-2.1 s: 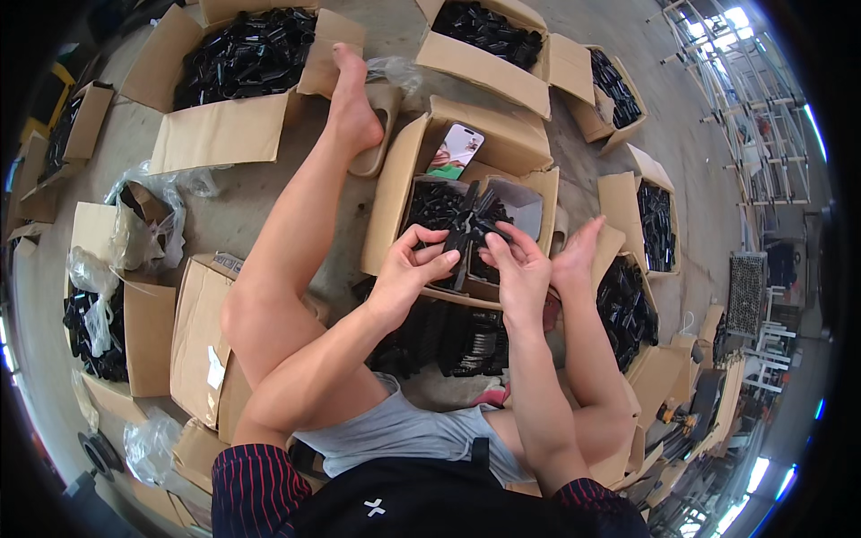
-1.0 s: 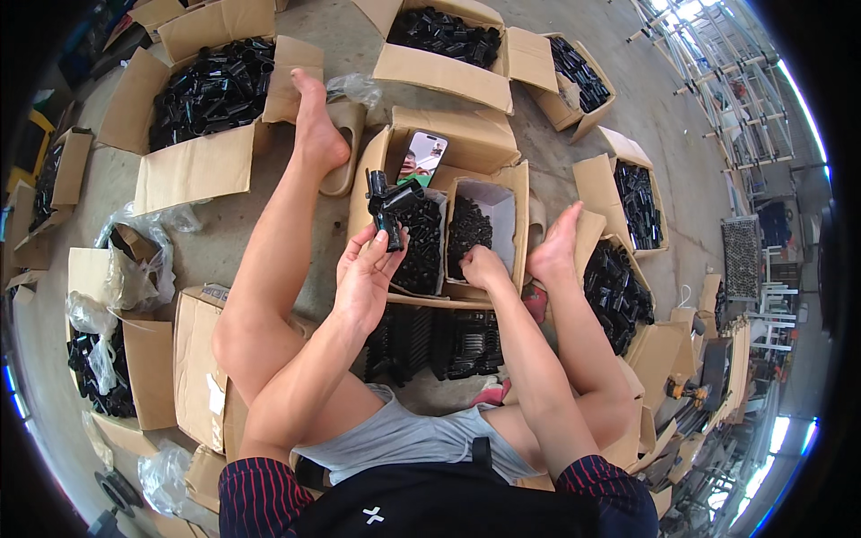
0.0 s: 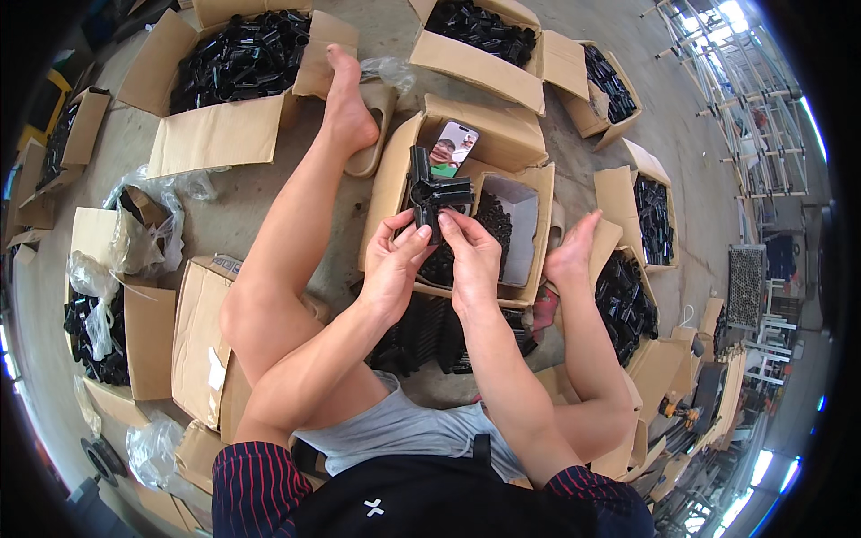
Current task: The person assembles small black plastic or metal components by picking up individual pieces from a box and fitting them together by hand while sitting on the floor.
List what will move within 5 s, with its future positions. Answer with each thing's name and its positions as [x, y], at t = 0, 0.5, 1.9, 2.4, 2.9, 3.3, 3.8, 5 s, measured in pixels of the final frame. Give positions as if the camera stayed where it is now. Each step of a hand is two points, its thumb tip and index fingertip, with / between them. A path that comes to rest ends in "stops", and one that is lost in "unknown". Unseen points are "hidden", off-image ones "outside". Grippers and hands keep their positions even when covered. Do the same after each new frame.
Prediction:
black metal pipe joint: [430, 192] [434, 194] [442, 203] [440, 203] [442, 203] [425, 202] [448, 217] [486, 299]
left hand: [425, 229]/[414, 212] [428, 232]/[416, 216] [433, 241]/[423, 223] [434, 242]/[422, 223] [434, 241]/[423, 221] [417, 245]/[405, 224] [429, 255]/[425, 235] [457, 332]/[451, 309]
right hand: [442, 218]/[441, 211] [444, 221]/[447, 216] [451, 229]/[453, 225] [449, 226]/[448, 225] [451, 231]/[452, 228] [434, 225]/[435, 231] [449, 246]/[445, 252] [494, 326]/[483, 322]

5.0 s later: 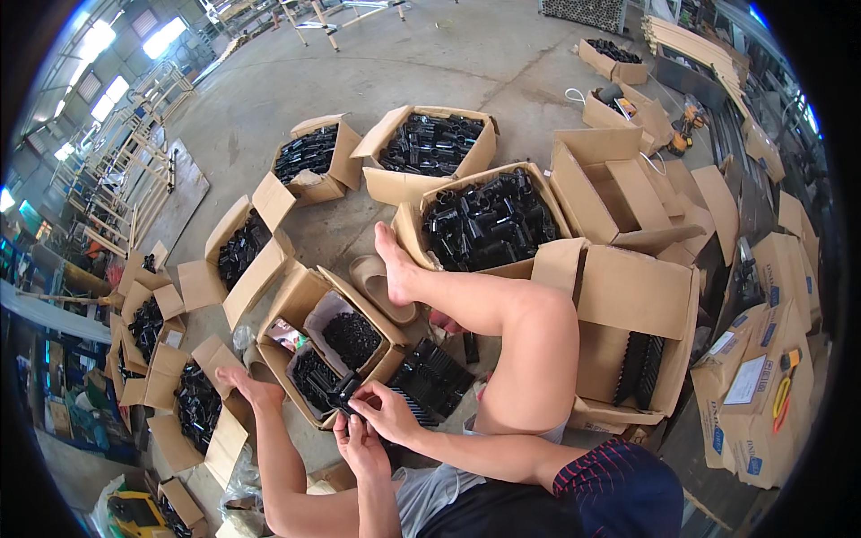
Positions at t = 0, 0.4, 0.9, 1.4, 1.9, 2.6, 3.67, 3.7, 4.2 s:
black metal pipe joint: [342, 391] [352, 363] hidden hidden hidden hidden hidden hidden hidden
black metal joint bracket pair: hidden hidden hidden hidden [341, 436] [339, 449] [330, 403] [329, 403] [321, 404]
left hand: [354, 420]/[343, 412] [361, 394]/[351, 384] [423, 260]/[420, 261] [274, 392]/[281, 392] [258, 413]/[264, 411] [259, 416]/[266, 411] [309, 406]/[327, 388] [308, 406]/[327, 388] [328, 415]/[335, 398]
right hand: [353, 400]/[358, 401] [364, 368]/[370, 373] [386, 391]/[377, 384] [405, 342]/[399, 356] [364, 446]/[347, 439] [348, 442]/[333, 438] [333, 391]/[322, 379] [330, 392]/[319, 380] [320, 394]/[310, 384]

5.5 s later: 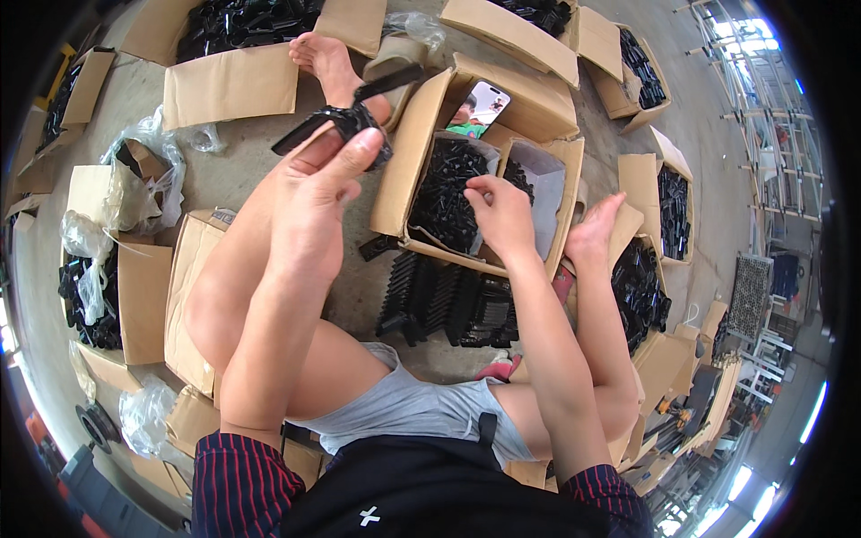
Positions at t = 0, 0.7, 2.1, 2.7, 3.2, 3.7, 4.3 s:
black metal joint bracket pair: [350, 121] [418, 158] [469, 220] [442, 206] [450, 211] [437, 175] [444, 174]
left hand: [374, 137]/[373, 123] [431, 184]/[434, 177] [476, 265]/[469, 212] [430, 231]/[424, 198] [438, 210]/[447, 210] [432, 193]/[430, 185] [446, 206]/[430, 186]
right hand: [472, 193]/[473, 184] [502, 192]/[491, 172] [495, 251]/[502, 238] [449, 217]/[446, 210] [485, 213]/[476, 211] [490, 203]/[494, 197] [462, 195]/[467, 185]

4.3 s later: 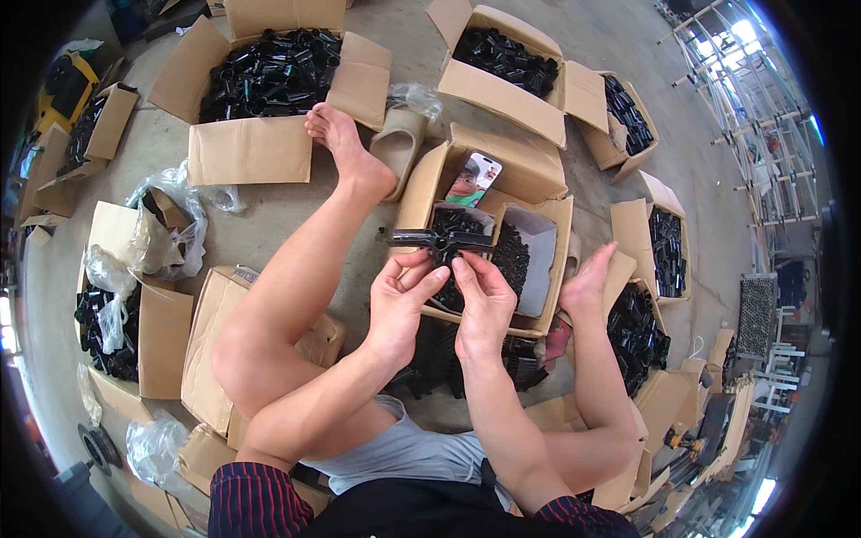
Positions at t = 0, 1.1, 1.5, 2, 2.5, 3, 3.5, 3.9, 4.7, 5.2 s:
black metal joint bracket pair: [441, 243] [438, 241] [446, 244] [450, 241] [452, 238] [451, 240] [454, 246] [453, 246] [472, 284] [427, 251]
left hand: [443, 272]/[429, 255] [441, 271]/[430, 253] [445, 276]/[432, 258] [447, 271]/[437, 255] [452, 266]/[441, 253] [452, 266]/[442, 255] [454, 268]/[445, 258] [454, 272]/[444, 260] [460, 274]/[469, 266] [448, 266]/[440, 241]
right hand: [457, 262]/[461, 252] [456, 257]/[456, 249] [460, 262]/[458, 259] [466, 257]/[466, 249] [474, 251]/[473, 243] [472, 255]/[469, 246] [471, 257]/[469, 250] [473, 261]/[471, 252] [482, 298]/[494, 281] [518, 371]/[522, 364]

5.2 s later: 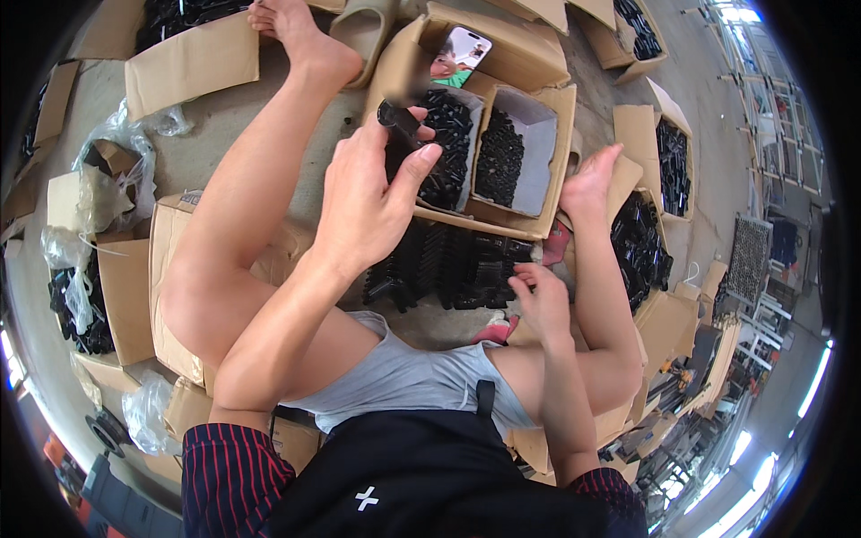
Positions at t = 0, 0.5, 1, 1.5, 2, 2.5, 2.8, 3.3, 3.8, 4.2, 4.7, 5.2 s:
black metal joint bracket pair: [400, 132] [426, 148] [461, 188] [472, 194] [467, 190] [450, 176] [400, 135] [353, 96] [364, 112] [386, 128] [398, 127] [405, 122]
black metal clamp half: hidden [512, 252] [502, 252] [486, 208] [480, 201] [462, 188] [417, 145] [375, 108] [383, 115] [405, 130] [414, 130] [417, 117]
small black bolt: hidden hidden hidden hidden hidden hidden hidden hidden hidden [455, 98] [424, 117] hidden
left hand: [429, 149]/[417, 119] [448, 171]/[442, 139] [476, 222]/[476, 183] [482, 223]/[475, 184] [473, 218]/[461, 182] [463, 203]/[447, 163] [421, 157]/[397, 116] [367, 96]/[346, 67] [367, 94]/[352, 77] [372, 98]/[378, 86] [409, 131]/[405, 105] [425, 136]/[410, 118]
right hand: [516, 280]/[520, 272] [517, 262]/[512, 257] [524, 264]/[527, 256] [480, 226]/[495, 223] [471, 220]/[486, 220] [460, 208]/[473, 207] [448, 172]/[454, 162] [425, 123]/[433, 110] [421, 126]/[422, 118] [457, 111]/[463, 97] [438, 132]/[444, 118] [422, 168]/[439, 127]

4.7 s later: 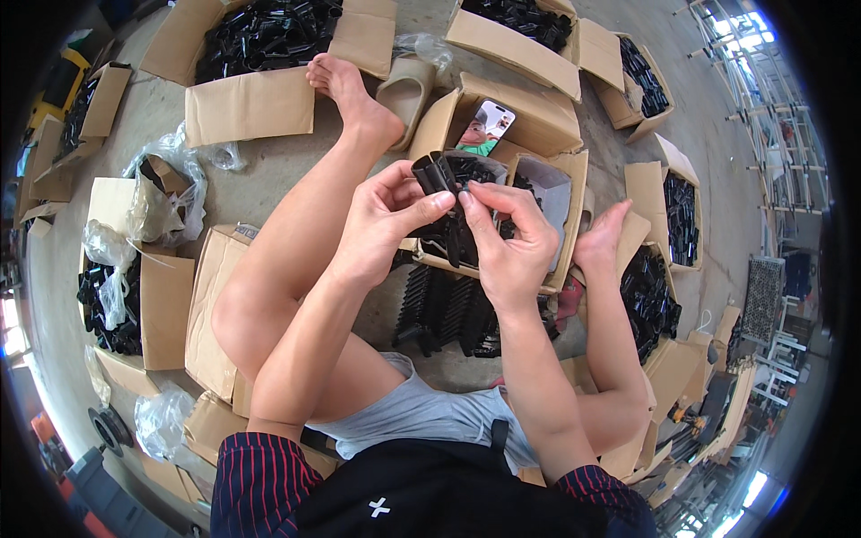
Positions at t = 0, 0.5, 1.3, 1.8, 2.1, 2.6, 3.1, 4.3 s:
black metal joint bracket pair: [439, 195] [443, 191] [473, 236] [464, 227] [452, 235] [441, 239] [465, 219] [467, 218]
left hand: [448, 199]/[444, 177] [458, 203]/[447, 187] [460, 225]/[474, 232] [450, 216]/[457, 222] [447, 220]/[451, 224] [443, 217]/[444, 215] [462, 223]/[454, 216] [465, 226]/[455, 216]
right hand: [469, 200]/[475, 190] [455, 229]/[469, 196] [497, 224]/[494, 214] [507, 229]/[515, 221] [507, 231]/[510, 230] [515, 216]/[518, 210] [479, 231]/[483, 223] [478, 226]/[486, 229]

